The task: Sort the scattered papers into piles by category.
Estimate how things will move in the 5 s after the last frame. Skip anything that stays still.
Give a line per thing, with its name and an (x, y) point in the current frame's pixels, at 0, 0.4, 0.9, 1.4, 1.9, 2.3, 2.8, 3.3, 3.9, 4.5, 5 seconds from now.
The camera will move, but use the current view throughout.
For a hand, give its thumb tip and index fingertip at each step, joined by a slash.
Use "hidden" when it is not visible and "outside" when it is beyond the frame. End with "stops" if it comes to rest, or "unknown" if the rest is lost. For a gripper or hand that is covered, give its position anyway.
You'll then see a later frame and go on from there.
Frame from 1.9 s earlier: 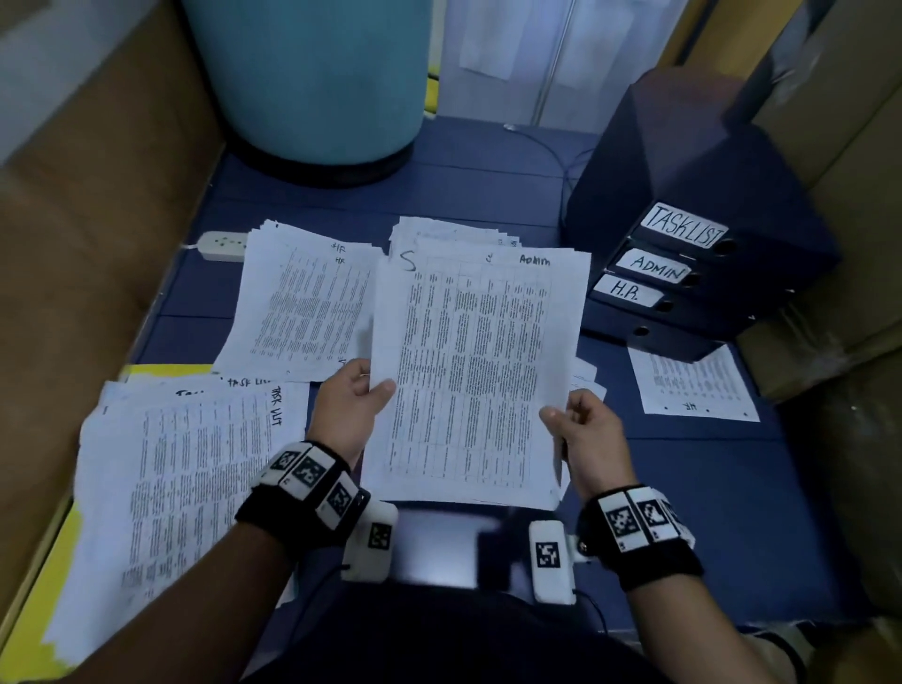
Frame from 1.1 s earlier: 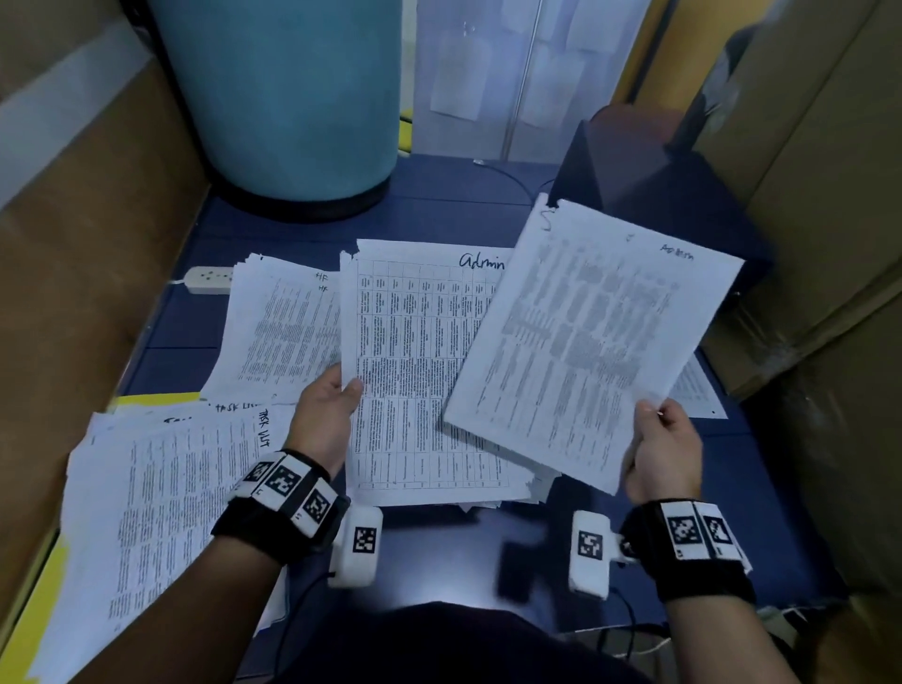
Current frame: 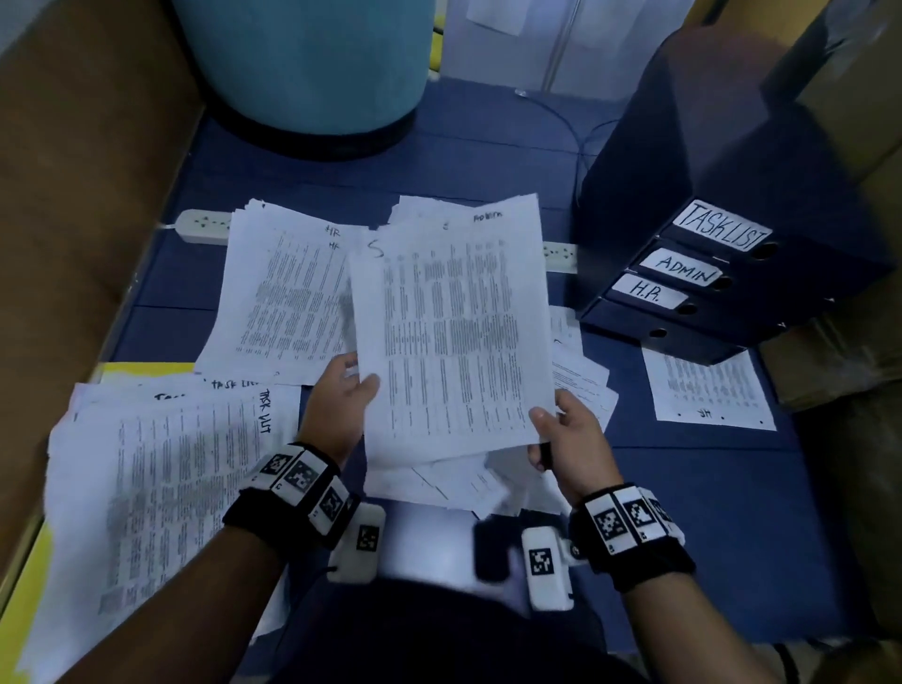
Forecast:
Admin sheet marked S: (454, 333) (473, 234) (446, 256) stops
printed sheet marked HR: hidden (488, 397) (488, 397) (517, 409) (493, 396) (473, 388) (519, 383) (643, 333) (449, 383) (347, 286) (302, 298)
hole-punched sheet marked HR: hidden hidden hidden hidden hidden hidden (387, 376) (440, 379) hidden hidden hidden
left hand: (371, 375)/(372, 356) (368, 383)/(373, 368) (419, 385)/(422, 370) (446, 392)/(449, 370) (407, 345)/(430, 324) (376, 386)/(396, 365) (364, 374)/(388, 360) (357, 367)/(378, 352) (372, 383)/(362, 348) (244, 354)/(258, 349) (330, 407)/(337, 392)
right hand: (535, 412)/(524, 403) (528, 305)/(522, 303) (538, 346)/(554, 345) (551, 400)/(574, 389) (542, 397)/(542, 381) (547, 392)/(541, 387) (600, 386)/(597, 391) (695, 397)/(702, 404) (530, 383)/(543, 383) (424, 341)/(424, 333) (408, 335)/(413, 347)

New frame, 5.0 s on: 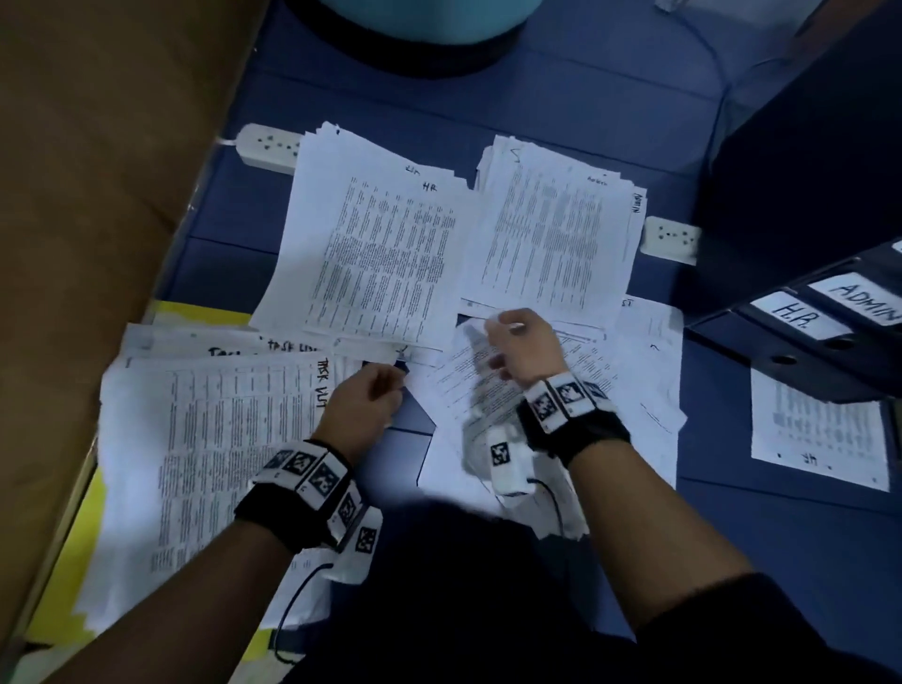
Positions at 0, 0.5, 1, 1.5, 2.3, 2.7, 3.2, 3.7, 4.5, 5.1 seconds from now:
sheet marked TASK LIST in black: (486, 388) (486, 388) (595, 444) (595, 438) (726, 395) (782, 420) (501, 460) (280, 472) (233, 490) (233, 490)
left hand: (395, 393)/(405, 379) (453, 404)/(455, 380) (473, 417)/(475, 380) (509, 436)/(534, 416) (439, 426)/(463, 403) (438, 440)/(460, 418) (428, 489)/(417, 461) (168, 545)/(110, 510) (444, 437)/(453, 408) (456, 432)/(458, 398)
right hand: (492, 323)/(494, 337) (604, 374)/(631, 358) (717, 443)/(728, 454) (798, 449)/(834, 438) (806, 507)/(804, 512) (851, 549)/(849, 541) (603, 521)/(610, 520) (367, 487)/(364, 487) (579, 438)/(585, 449) (604, 432)/(608, 434)

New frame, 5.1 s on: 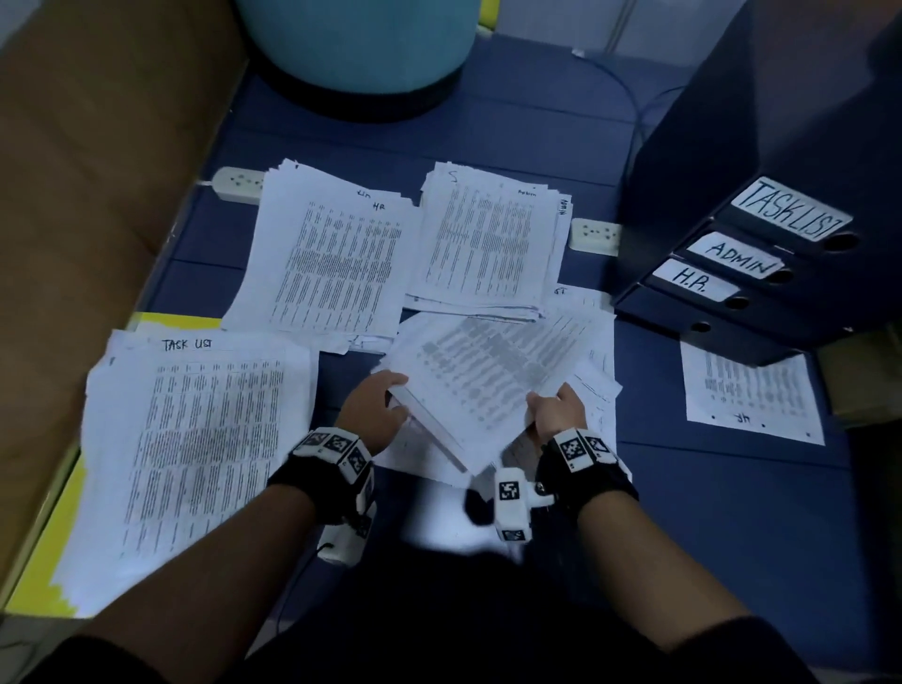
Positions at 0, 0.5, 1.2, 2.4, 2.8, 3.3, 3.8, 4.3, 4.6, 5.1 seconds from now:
sheet with small red TASKLIST: (493, 374) (576, 429) (501, 377) (552, 336) (454, 374) (298, 429) (203, 445) stops
sheet with red task heading: hidden hidden (391, 325) (389, 346) (340, 357) hidden hidden hidden hidden hidden
bunch of sheets marked HR: hidden (476, 396) (476, 396) (476, 396) (476, 396) (476, 396) (476, 396) (476, 396) (476, 396) (497, 417)
left hand: (401, 405)/(404, 378) (436, 412)/(443, 387) (391, 396)/(399, 370) (361, 368)/(379, 338) (361, 394)/(356, 370) (184, 493)/(155, 455) (171, 508)/(166, 475) (424, 436)/(427, 412) (446, 441)/(439, 411) (445, 437)/(430, 408)
right hand: (535, 397)/(543, 402) (630, 470)/(627, 445) (567, 431)/(583, 436) (625, 403)/(616, 404) (530, 422)/(543, 424) (373, 450)/(384, 462) (323, 451)/(337, 466) (560, 411)/(570, 412) (556, 400)/(588, 388) (574, 432)/(582, 434)

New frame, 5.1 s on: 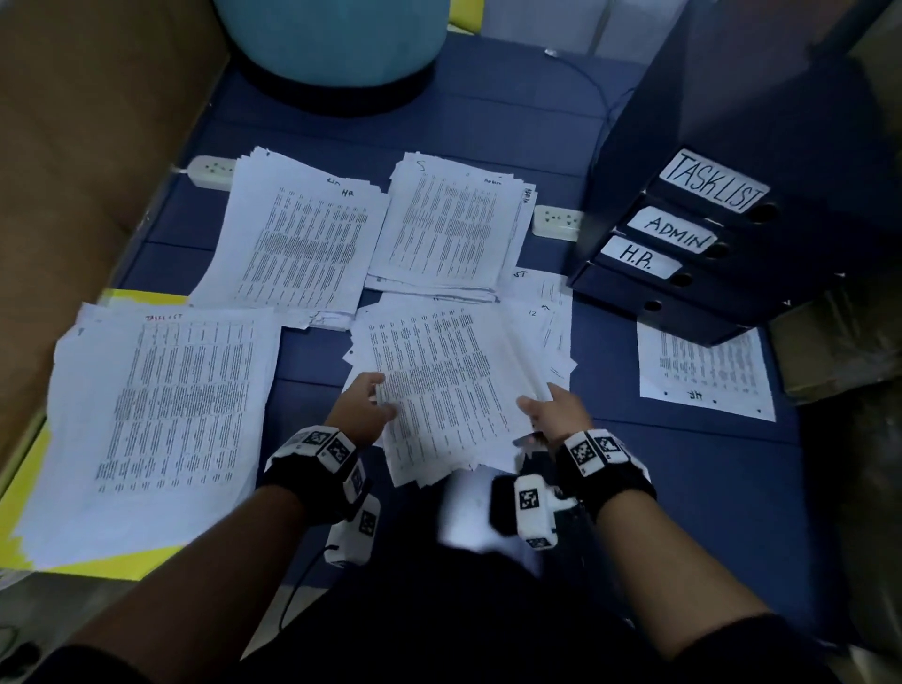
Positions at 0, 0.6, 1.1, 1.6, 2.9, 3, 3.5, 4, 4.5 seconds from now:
bunch of sheets marked HR: (444, 384) (424, 377) (395, 346) (416, 346) (432, 334) (428, 331) (424, 337) (509, 328) (485, 327)
left hand: (398, 406)/(386, 380) (352, 382)/(356, 351) (289, 325)/(311, 317) (315, 322)/(299, 332) (310, 319)/(334, 315) (313, 309)/(336, 316) (332, 312)/(287, 339) (297, 306)/(289, 292) (295, 303)/(265, 222)
right hand: (522, 401)/(530, 404) (515, 443)/(515, 428) (474, 373)/(472, 354) (475, 364)/(480, 353) (481, 356)/(499, 328) (478, 352)/(497, 329) (493, 354)/(497, 343) (622, 349)/(630, 369) (576, 355)/(571, 344)

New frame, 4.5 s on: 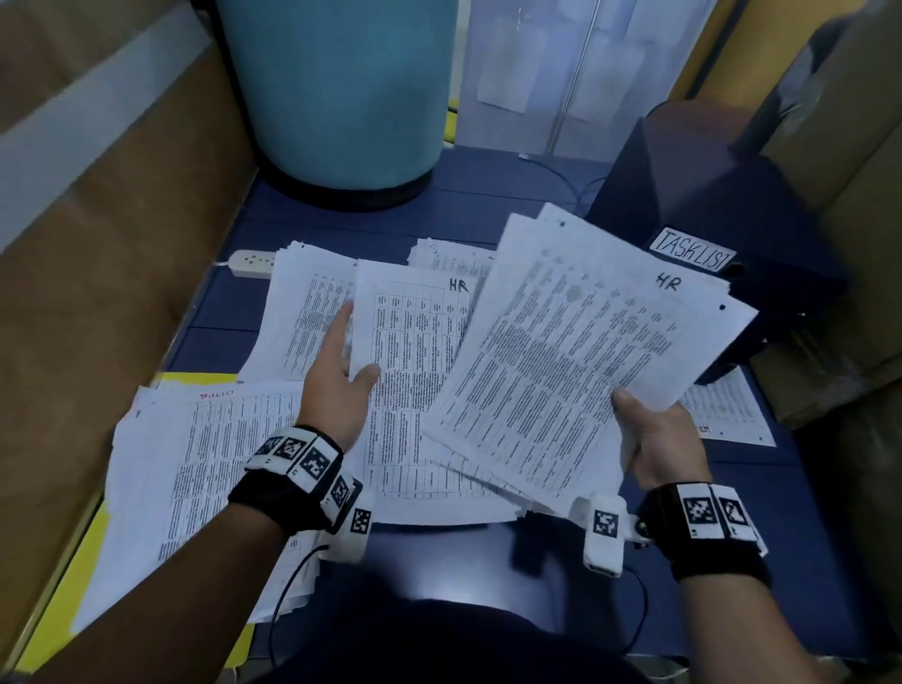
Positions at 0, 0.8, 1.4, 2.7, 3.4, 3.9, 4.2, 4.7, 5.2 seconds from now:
bunch of sheets marked HR: (543, 374) (494, 388) (558, 377) (511, 387) (466, 344) (497, 364) (492, 379) (406, 333) (341, 316)
left hand: (373, 367)/(354, 300) (408, 365)/(381, 387) (377, 366)/(368, 350) (391, 366)/(374, 375) (405, 344)/(412, 290) (417, 359)/(411, 332) (421, 386)/(415, 365) (342, 370)/(343, 363) (272, 381)/(241, 368)
right hand: (617, 393)/(610, 384) (554, 395)/(549, 388) (672, 388)/(671, 424) (583, 402)/(580, 394) (538, 384)/(558, 362) (542, 381)/(550, 364) (541, 409)/(539, 392) (468, 398)/(462, 388) (376, 351)/(386, 358)

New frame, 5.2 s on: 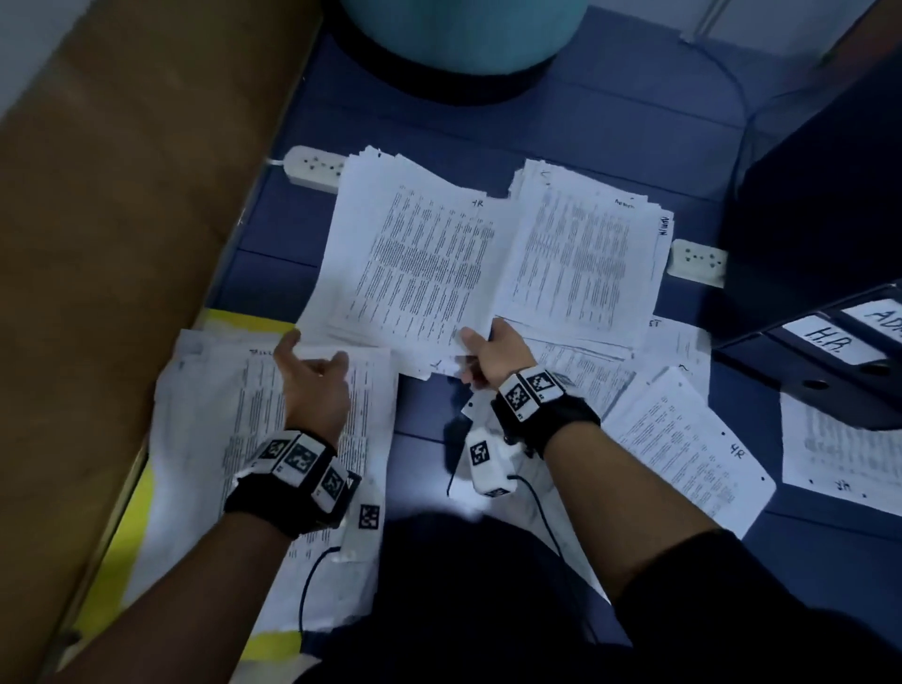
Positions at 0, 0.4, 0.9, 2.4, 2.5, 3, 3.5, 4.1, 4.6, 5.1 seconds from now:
single sheet marked HR: (846, 451) (846, 451) (846, 451) outside (846, 465) (594, 438) (553, 447) (589, 466) (601, 458) (617, 431)
hole-punched sheet marked HR: (684, 454) (684, 454) (684, 454) (684, 454) (684, 454) (684, 454) (684, 454) (709, 516) (803, 481) (720, 445)
left hand: (336, 352)/(299, 329) (456, 370)/(467, 359) (683, 453)/(702, 458) (831, 510)/(896, 441) (814, 510)/outside (563, 393)/(562, 396) (520, 413)/(522, 388) (554, 439)/(562, 431) (572, 429)/(584, 417) (581, 419)/(572, 398)
right hand: (463, 328)/(472, 336) (597, 385)/(596, 396) (802, 494)/(805, 489) outside outside (744, 515)/(774, 526) (678, 567)/(744, 570) (783, 560)/(778, 555) (869, 531)/(865, 521) (764, 503)/(754, 509)

